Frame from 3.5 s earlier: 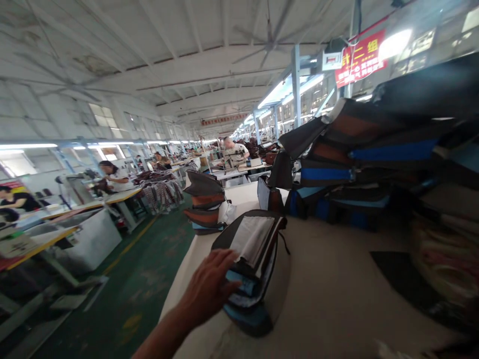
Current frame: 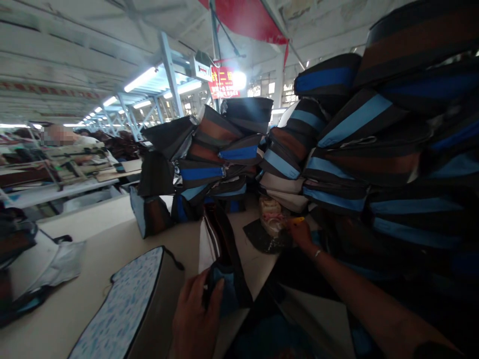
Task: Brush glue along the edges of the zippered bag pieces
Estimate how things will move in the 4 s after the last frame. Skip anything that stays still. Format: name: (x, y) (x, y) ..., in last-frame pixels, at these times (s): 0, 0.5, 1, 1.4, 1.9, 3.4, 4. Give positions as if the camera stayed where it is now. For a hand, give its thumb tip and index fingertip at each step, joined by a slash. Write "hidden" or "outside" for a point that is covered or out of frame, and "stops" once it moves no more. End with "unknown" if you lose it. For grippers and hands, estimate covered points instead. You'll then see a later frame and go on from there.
yellow-handled glue brush: (295, 220) (286, 214) (272, 245) (265, 242) (281, 243) (284, 223) (303, 249)
bunch of zippered bag pieces with white and dark brown sides: (221, 257) (225, 261) (226, 267) (227, 270) (227, 271) (217, 275) (216, 277)
left hand: (218, 284)/(211, 273) (232, 269)/(235, 267) (233, 268)/(237, 273) (235, 270)/(237, 277) (235, 272)/(237, 278) (196, 300)/(192, 302) (214, 289)/(215, 281)
right hand: (287, 217)/(288, 226) (275, 215)/(275, 219) (256, 251)/(253, 254) (246, 250)/(244, 254) (269, 249)/(266, 252) (270, 224)/(271, 228) (284, 249)/(285, 259)

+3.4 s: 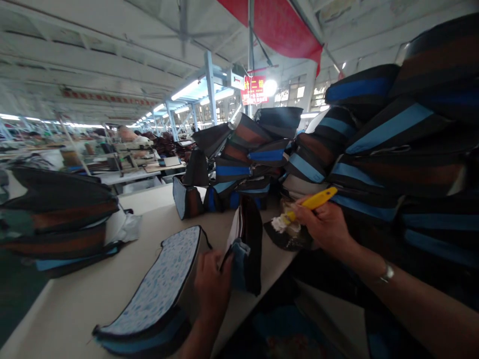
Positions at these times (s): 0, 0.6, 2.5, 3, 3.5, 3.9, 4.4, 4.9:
yellow-handled glue brush: (305, 206) (319, 222) (358, 233) (367, 243) (352, 248) (331, 242) (279, 234) (289, 231)
bunch of zippered bag pieces with white and dark brown sides: (245, 246) (245, 247) (247, 240) (254, 253) (254, 251) (254, 248) (256, 261) (257, 260)
left hand: (231, 259)/(228, 260) (245, 252)/(245, 248) (216, 211)/(217, 204) (217, 218)/(217, 205) unknown
right hand: (294, 206)/(294, 211) (305, 220)/(305, 228) (351, 226)/(350, 229) (362, 238)/(361, 239) (352, 238)/(350, 243) (333, 232)/(336, 239) (272, 235)/(274, 241) (276, 235)/(278, 239)

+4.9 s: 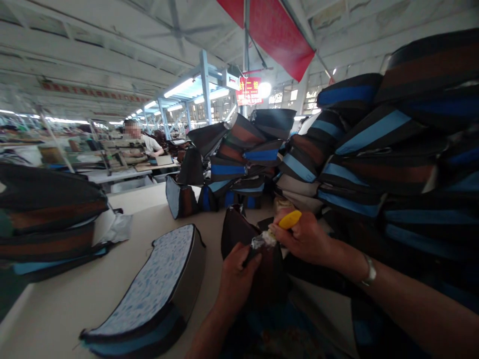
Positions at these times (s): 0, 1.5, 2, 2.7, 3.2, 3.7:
yellow-handled glue brush: (283, 224) (265, 223) (290, 212) (294, 231) (264, 224) (260, 238)
bunch of zippered bag pieces with white and dark brown sides: (252, 254) (247, 249) (237, 258) (236, 254) (248, 276) (243, 284)
left hand: (258, 255)/(259, 260) (261, 265)/(263, 262) (221, 268)/(213, 270) (239, 263)/(239, 255) (235, 255)/(235, 249) (227, 257)/(227, 253)
right hand: (271, 229)/(273, 232) (254, 231)/(261, 234) (282, 207)/(282, 211) (288, 225)/(291, 228) (255, 226)/(255, 229) (248, 235)/(248, 238)

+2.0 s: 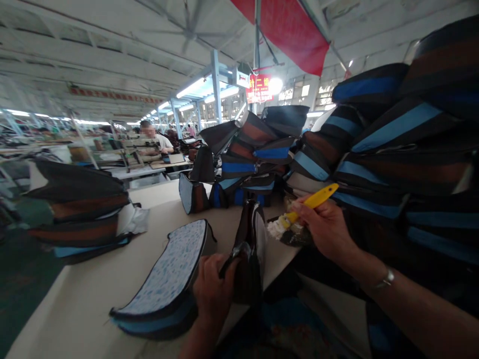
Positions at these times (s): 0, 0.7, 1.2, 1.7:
yellow-handled glue brush: (303, 208) (307, 227) (278, 219) (273, 232)
bunch of zippered bag pieces with white and dark brown sides: (249, 251) (248, 248) (261, 269) (256, 276)
left hand: (233, 260)/(226, 261) (251, 256)/(251, 249) (248, 248)/(248, 242) (240, 249)/(240, 246)
right hand: (295, 203)/(295, 208) (301, 221)/(304, 225) (268, 221)/(269, 224) (262, 228)/(262, 232)

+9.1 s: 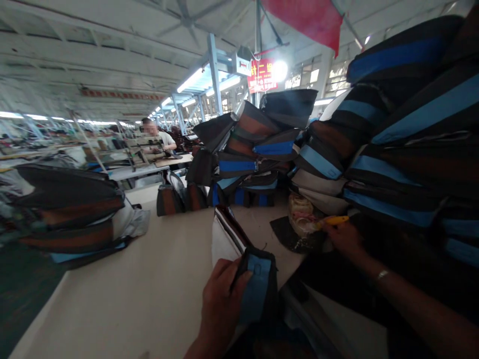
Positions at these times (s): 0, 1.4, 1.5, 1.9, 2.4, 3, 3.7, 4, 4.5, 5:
yellow-handled glue brush: (331, 221) (290, 228) (305, 228) (301, 229) (258, 239) (279, 225) (260, 276) (181, 287) (167, 325) (285, 236)
bunch of zippered bag pieces with blue patterned lining: (243, 264) (246, 267) (245, 267) (246, 265) (246, 266) (215, 293) (206, 332) (208, 349) (202, 343) (153, 328)
left hand: (246, 272)/(247, 263) (255, 265)/(257, 268) (254, 265)/(255, 271) (254, 279)/(262, 265) (259, 282)/(266, 274) (167, 341)/(160, 332) (165, 326)/(173, 297) (175, 336)/(180, 305) (151, 341)/(164, 308) (83, 317)/(85, 299)
right hand: (321, 220)/(327, 229) (280, 236)/(281, 239) (289, 236)/(290, 240) (286, 237)/(287, 240) (262, 249)/(266, 252) (268, 224)/(271, 235) (230, 282)/(221, 297) (168, 303)/(160, 312) (163, 324)/(151, 343) (270, 234)/(273, 245)

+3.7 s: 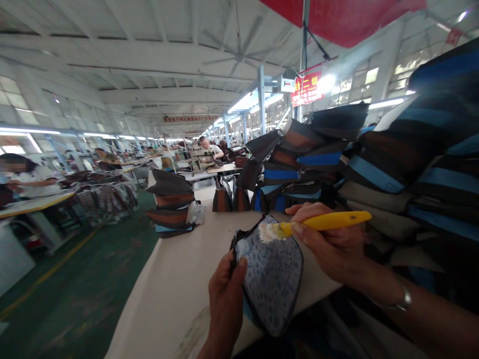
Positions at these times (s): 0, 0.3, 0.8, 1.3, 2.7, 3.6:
yellow-handled glue brush: (316, 223) (266, 229) (260, 244) (331, 220) (287, 234) (258, 252)
bunch of zippered bag pieces with blue patterned lining: (268, 274) (270, 283) (266, 280) (224, 275) (228, 274) (231, 270)
left hand: (246, 260)/(245, 250) (251, 267)/(250, 255) (239, 265)/(240, 255) (192, 252)/(189, 245) (241, 279)/(242, 276) (244, 292)/(249, 292)
right hand: (296, 226)/(293, 230) (259, 235)/(256, 237) (258, 243)/(255, 248) (318, 217)/(320, 226) (276, 236)/(276, 241) (256, 252)/(261, 258)

